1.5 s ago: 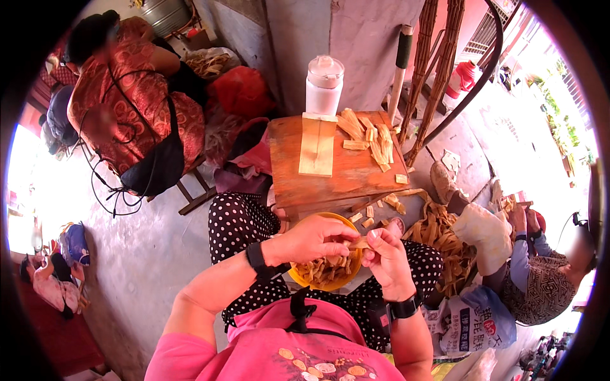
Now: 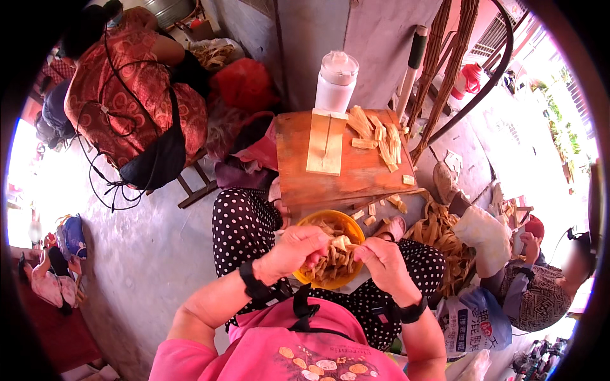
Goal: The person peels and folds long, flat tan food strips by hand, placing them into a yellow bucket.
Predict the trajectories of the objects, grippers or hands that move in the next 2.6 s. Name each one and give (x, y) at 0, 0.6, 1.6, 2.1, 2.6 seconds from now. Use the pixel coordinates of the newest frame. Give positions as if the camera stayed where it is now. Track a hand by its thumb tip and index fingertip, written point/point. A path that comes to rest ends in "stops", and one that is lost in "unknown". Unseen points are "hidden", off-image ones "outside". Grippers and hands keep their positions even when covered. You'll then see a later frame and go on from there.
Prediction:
short flat tan food strip: (364, 145) (364, 145) (361, 152) (343, 182) (337, 233)
left hand: (324, 235)/(324, 251) (331, 210)/(334, 212) (313, 140)/(314, 143) (317, 166)/(325, 173) (323, 215)/(321, 236)
right hand: (361, 251)/(361, 256) (345, 218)/(346, 228) (365, 157)/(362, 155) (350, 184)/(345, 199) (342, 242)/(340, 263)

